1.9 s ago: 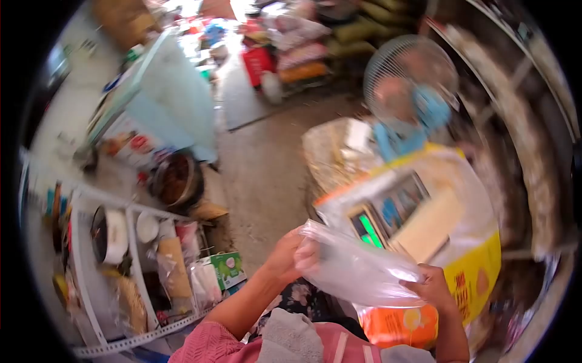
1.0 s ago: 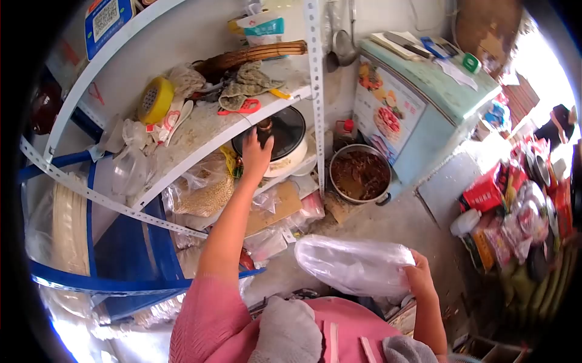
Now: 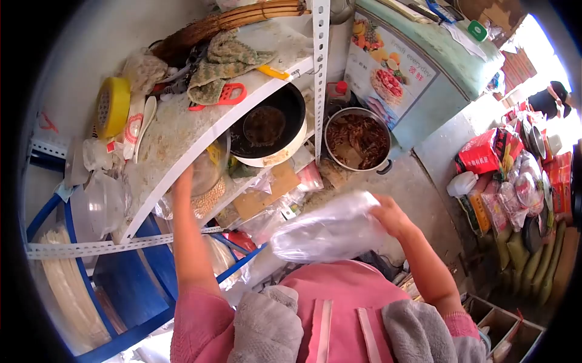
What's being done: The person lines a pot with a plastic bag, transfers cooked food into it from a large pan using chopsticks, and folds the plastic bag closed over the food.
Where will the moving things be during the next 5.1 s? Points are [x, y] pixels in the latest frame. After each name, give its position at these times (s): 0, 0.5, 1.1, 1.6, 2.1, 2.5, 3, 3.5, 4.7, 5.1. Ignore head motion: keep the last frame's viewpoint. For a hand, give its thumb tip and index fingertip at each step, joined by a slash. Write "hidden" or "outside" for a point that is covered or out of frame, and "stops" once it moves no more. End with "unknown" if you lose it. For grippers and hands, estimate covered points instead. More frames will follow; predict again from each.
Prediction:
clear plastic bag: [327, 231] [264, 169] [316, 224] [403, 215] [495, 176] [483, 88] [519, 69] [488, 46] [470, 42] [462, 34]
white pot with black interior: [266, 127] [269, 124] [295, 166] [398, 156] [488, 109] [481, 53] [492, 43] stops
glass pot lid: [202, 165] [190, 186] [188, 185] [189, 177] [189, 177] [189, 177] [189, 177] [189, 177] hidden hidden
left hand: [188, 151]/[182, 145] [180, 168]/[174, 163] [185, 175]/[177, 169] [284, 186]/[294, 173] [389, 145]/[392, 138] [488, 48]/[484, 47] [506, 35]/[504, 39] [470, 11]/[467, 11] [449, 12]/[446, 12] [451, 8]/[445, 8]
right hand: [365, 207]/[359, 200] [281, 137]/[294, 149] [342, 183]/[348, 184] [436, 176]/[438, 179] [514, 135]/[510, 137] [502, 72]/[502, 77] [532, 65]/[528, 69] [498, 40]/[495, 39] [473, 27]/[469, 27] [471, 29]/[467, 29]

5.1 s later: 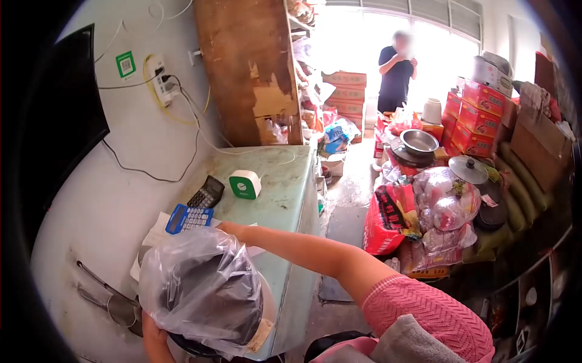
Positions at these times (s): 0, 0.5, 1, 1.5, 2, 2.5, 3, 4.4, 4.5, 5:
clear plastic bag: [200, 286] [198, 284] [197, 287] [195, 289] [194, 290] [194, 289] [194, 288] [193, 290] [188, 290] [176, 334]
left hand: [154, 293]/[157, 284] [153, 298]/[158, 289] [152, 299]/[158, 289] [152, 300]/[157, 290] [151, 300]/[157, 291] [152, 301]/[157, 292] [153, 301]/[158, 292] [152, 305]/[155, 297] [148, 308]/[149, 301] outside/[173, 342]
right hand: [213, 240]/[211, 243] [229, 224]/[232, 231] [228, 253]/[227, 237] [222, 310]/[202, 279] [219, 329]/[195, 298] [220, 330]/[195, 299] [224, 330]/[197, 301] [228, 346]/[209, 322] [226, 352]/[212, 329] outside/[194, 341]

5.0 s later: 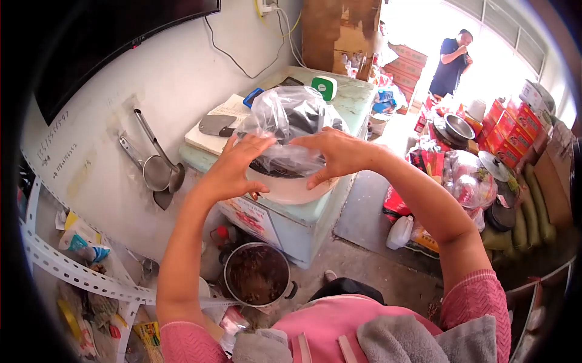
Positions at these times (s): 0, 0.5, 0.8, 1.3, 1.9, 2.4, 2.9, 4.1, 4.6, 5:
clear plastic bag: [289, 127] [302, 130] [304, 135] [310, 135] [310, 133] [310, 133] [311, 134] [293, 135] [297, 131] [302, 131]
left hand: [266, 191]/[274, 141] [275, 186]/[266, 167] [275, 184]/[267, 171] [278, 181]/[266, 173] [282, 183]/[268, 183] [280, 183]/[267, 183] [272, 182]/[265, 179] [300, 159]/[301, 145] [296, 139]/[299, 132] [296, 132]/[291, 127]
right hand: [313, 189]/[295, 144] [323, 184]/[315, 163] [324, 183]/[324, 169] [339, 177]/[337, 171] [341, 176]/[342, 170] [340, 176]/[340, 170] [341, 177]/[338, 170] [310, 139]/[288, 132] [315, 134]/[300, 127] [327, 123]/[321, 118]

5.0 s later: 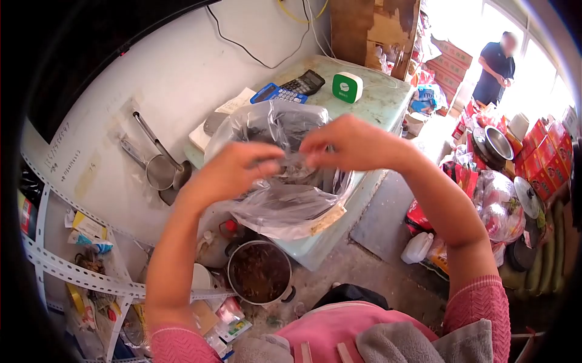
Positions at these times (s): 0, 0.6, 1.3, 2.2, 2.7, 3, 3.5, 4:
clear plastic bag: [282, 168] [283, 154] [290, 155] [263, 133] [275, 154] [273, 144] [275, 147] [284, 150]
left hand: [273, 171]/[273, 157] [214, 111]/[208, 116] [244, 138]/[239, 90] [183, 143]/[189, 138] [205, 158]/[206, 167] [216, 146]/[217, 153] [220, 153]/[227, 155] [220, 173]/[219, 168]
right hand: [315, 161]/[312, 149] [335, 101]/[339, 102] [297, 103]/[286, 84] [311, 91]/[311, 89] [320, 101]/[318, 109] [307, 102]/[310, 109] [314, 115]/[310, 120] [339, 128]/[334, 130]

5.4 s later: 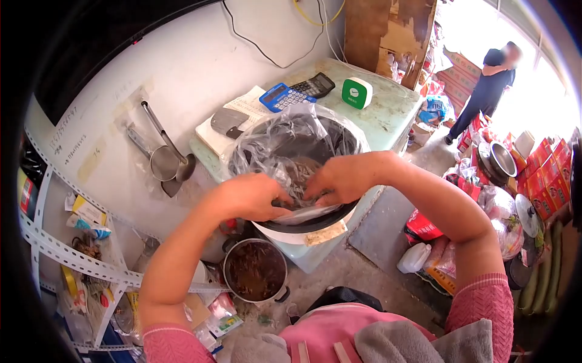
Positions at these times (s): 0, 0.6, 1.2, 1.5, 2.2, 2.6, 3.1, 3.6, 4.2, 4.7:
clear plastic bag: [296, 162] [298, 165] [297, 163] [299, 172] [301, 187] [382, 299] [388, 348] [363, 354] [317, 337] [317, 344]
white pot with black interior: [297, 176] [297, 176] [297, 176] [297, 176] [298, 201] [373, 312] [384, 354] [359, 356] [316, 340] [320, 347]
left hand: [284, 214]/[288, 203] [281, 221]/[295, 216] [297, 204]/[299, 198] [262, 179]/[259, 152] [254, 278]/[255, 250] [302, 332]/[315, 294] [343, 362]/[354, 350] outside/[340, 358] [301, 354]/[306, 345] [306, 362]/[303, 353]
right hand: [321, 203]/[308, 194] [290, 179]/[270, 156] [316, 190]/[309, 183] [351, 150]/[352, 127] [358, 235]/[351, 228] [393, 348]/[392, 335] outside outside outside outside

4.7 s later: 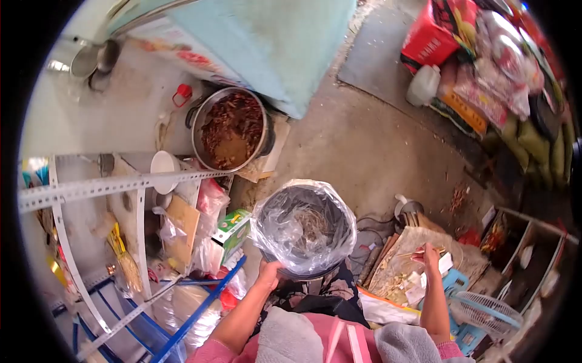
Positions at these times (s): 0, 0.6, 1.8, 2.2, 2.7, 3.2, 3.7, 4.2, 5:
clear plastic bag: [304, 227] [255, 211] [261, 195] [264, 194] [264, 194] [264, 190] [266, 191] stops
white pot with black interior: [304, 231] [249, 214] [252, 195] [255, 194] [255, 194] [254, 191] [256, 192] stops
pair of wooden chopsticks: [422, 253] [260, 121] [231, 113] [243, 101] [256, 112] [259, 110] [242, 162] [227, 130] [230, 126]
piece of braised meat: hidden hidden hidden [236, 124] [243, 125] [236, 122] [231, 174] [258, 175] [260, 176]
left hand: [284, 264]/[281, 249] [238, 248]/[234, 239] [253, 225]/[250, 220] [256, 223]/[252, 218] [257, 223]/[252, 217] [257, 220]/[252, 214] stops
right hand: [423, 243]/[421, 247] [259, 123]/[259, 123] [231, 116]/[232, 117] [237, 96]/[241, 99] [252, 108]/[254, 109] [257, 103]/[257, 106] [239, 160]/[241, 159] [218, 118]/[225, 126] [229, 123]/[231, 125]

